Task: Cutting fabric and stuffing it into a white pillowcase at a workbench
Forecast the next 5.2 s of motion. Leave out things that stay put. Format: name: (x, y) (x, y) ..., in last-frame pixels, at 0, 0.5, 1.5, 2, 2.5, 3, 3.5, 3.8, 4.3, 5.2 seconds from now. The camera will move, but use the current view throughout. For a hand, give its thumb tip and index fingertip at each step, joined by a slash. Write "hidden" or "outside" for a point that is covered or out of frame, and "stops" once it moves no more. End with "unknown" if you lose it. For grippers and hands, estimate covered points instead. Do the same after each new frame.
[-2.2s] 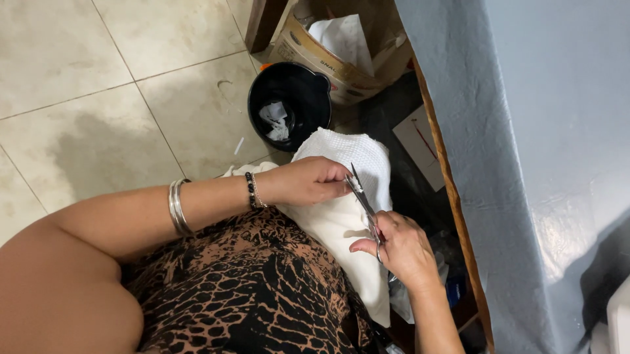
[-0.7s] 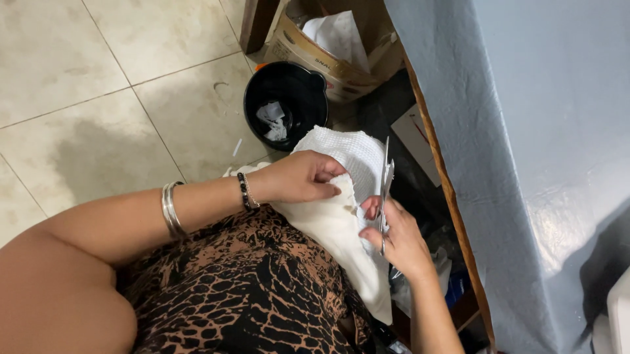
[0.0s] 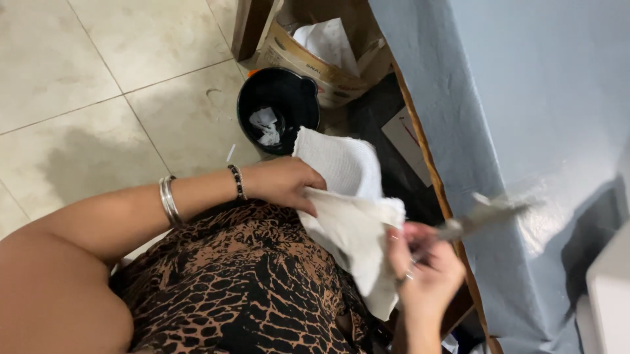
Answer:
silver metal scissors: (463, 226) outside outside outside outside outside stops
cream and white fabric cover: (346, 216) (465, 268) (512, 290) (431, 156) (284, 63) (379, 159) (391, 183) (406, 198) (379, 187) (365, 185)
left hand: (316, 216)/(320, 200) (424, 206)/(429, 180) (453, 234)/(483, 201) (508, 63)/(500, 48) outside (479, 105)/(466, 97) (518, 79)/(464, 69) (445, 182)/(471, 140) (406, 148)/(409, 119) (401, 141)/(384, 140)
right hand: (395, 234)/(402, 229) outside outside (571, 75)/(608, 80) (537, 26)/outside (511, 145)/(518, 145) (471, 167)/(469, 143) (488, 142)/(476, 161) (459, 160)/(462, 132) (462, 149)/(440, 154)

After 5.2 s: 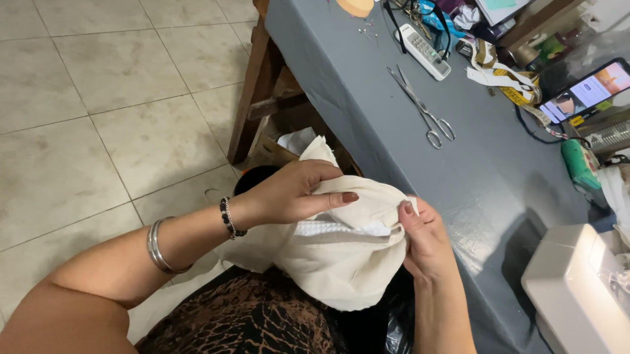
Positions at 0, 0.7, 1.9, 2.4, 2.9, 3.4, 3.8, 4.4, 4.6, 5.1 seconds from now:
cream and white fabric cover: (335, 236) (328, 248) (334, 250) (313, 222) (324, 216) (316, 207) (323, 219) (333, 239) (333, 240) (338, 246)
left hand: (350, 197)/(342, 200) (370, 221)/(359, 233) (376, 215)/(338, 222) (351, 166)/(348, 187) (349, 173)/(366, 187) (340, 170)/(349, 183) (334, 224)/(332, 175) (343, 240)/(347, 226) (337, 244)/(345, 223) (348, 256)/(351, 232)
right hand: (400, 201)/(388, 208) (400, 214)/(400, 201) (401, 322)/(399, 320) (542, 284)/(535, 289) (358, 230)/(362, 238) (353, 226)/(362, 199) (405, 209)/(391, 205) (405, 210)/(405, 217) (406, 209)/(410, 216) (404, 229)/(398, 223)

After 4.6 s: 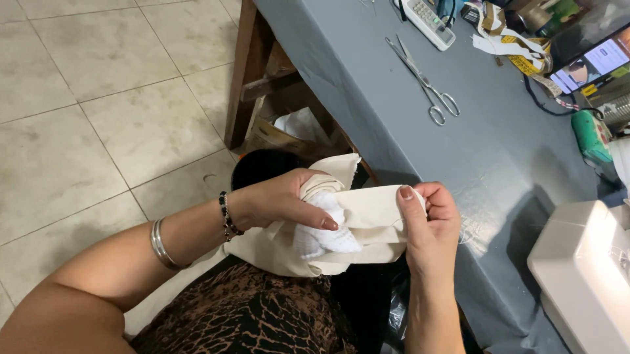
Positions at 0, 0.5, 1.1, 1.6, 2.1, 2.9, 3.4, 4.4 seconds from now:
cream and white fabric cover: (330, 224) (335, 230) (338, 230) (337, 240) (332, 239) (334, 245) (334, 244) (344, 250)
left hand: (334, 229)/(342, 207) (345, 241)/(349, 215) (347, 243)/(347, 211) (353, 248)/(363, 224) (358, 253)/(367, 251) (354, 301)/(360, 286) (366, 298)/(373, 279) (362, 304)/(377, 289)
right hand: (406, 190)/(410, 197) (404, 210)/(398, 204) (393, 221)/(389, 209) (379, 228)/(380, 216) (369, 224)/(370, 219) (361, 224)/(361, 217) (349, 225)/(347, 216) (351, 232)/(359, 200)

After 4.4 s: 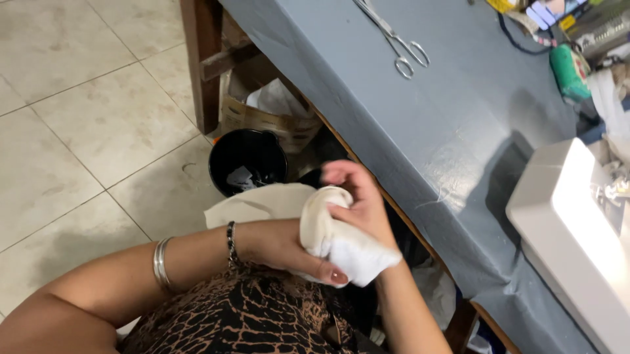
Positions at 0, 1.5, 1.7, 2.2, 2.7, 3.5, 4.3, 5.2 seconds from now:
cream and white fabric cover: (320, 226) (315, 205) (302, 198) (312, 218) (311, 232) (311, 231) (307, 238) (311, 250)
left hand: (340, 280)/(357, 262) (272, 143)/(281, 120) (295, 173)/(296, 161) (314, 202)/(305, 207) (322, 265)/(330, 237) (322, 226)/(330, 220) (321, 244)/(338, 237) (332, 312)/(344, 306)
right hand: (327, 207)/(332, 173) (455, 270)/(443, 264) (391, 249)/(403, 228) (351, 247)/(342, 227) (359, 249)/(380, 235) (344, 251)/(364, 235) (363, 264)/(347, 245) (329, 236)/(328, 245)

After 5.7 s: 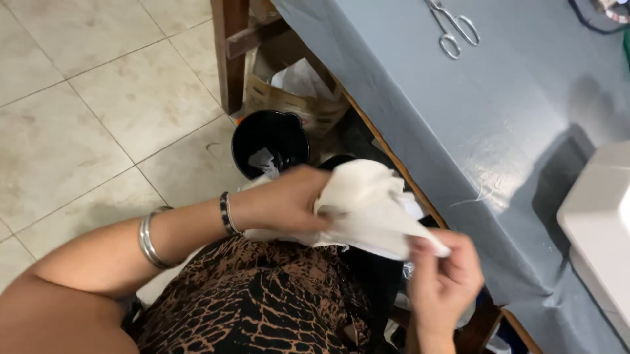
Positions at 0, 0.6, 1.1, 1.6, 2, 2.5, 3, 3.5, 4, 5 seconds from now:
cream and white fabric cover: (354, 208) (350, 187) (320, 255) (350, 222) (347, 241) (356, 236) (334, 189) (341, 207) (326, 186) (310, 203)
left hand: (336, 224)/(336, 214) (292, 111)/(300, 112) (337, 254)/(346, 269) (359, 247)/(351, 226) (326, 265)/(336, 262) (340, 270)/(357, 270) (329, 247)/(333, 231) (312, 175)/(323, 184) (311, 227)/(300, 212) (327, 265)/(341, 257)
right hand: (422, 241)/(417, 244) (508, 279)/(510, 283) (369, 235)/(363, 212) (367, 223)/(381, 216) (392, 200)/(388, 207) (374, 158)/(375, 161) (405, 247)/(401, 220) (417, 256)/(427, 229) (397, 211)/(396, 209) (377, 207)/(383, 206)

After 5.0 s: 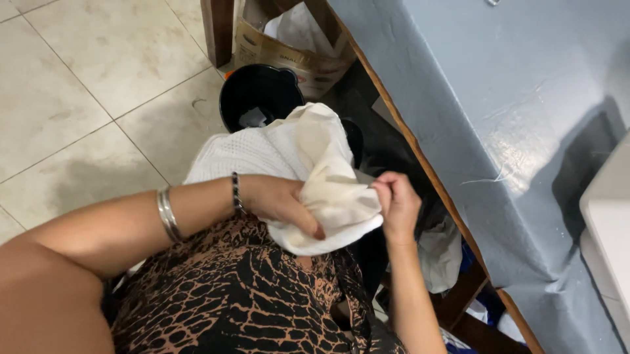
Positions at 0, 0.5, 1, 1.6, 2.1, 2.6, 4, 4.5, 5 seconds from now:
cream and white fabric cover: (305, 172) (299, 154) (304, 166) (311, 182) (312, 185) (314, 185) (321, 180) (334, 170) (351, 179)
left hand: (322, 241)/(336, 231) (348, 214)/(353, 178) (340, 203)/(348, 193) (342, 245)/(347, 232) (343, 263)/(356, 245) (346, 272)/(352, 259) (360, 244)/(348, 227) (363, 186)/(363, 165) (316, 152)/(310, 155)
right hand: (377, 179)/(383, 177) (373, 195)/(364, 202) (396, 197)/(373, 190) (400, 198)/(383, 198) (393, 195)/(375, 197) (374, 188)/(361, 196) (391, 180)/(384, 181) (418, 236)/(409, 204) (422, 257)/(433, 254)

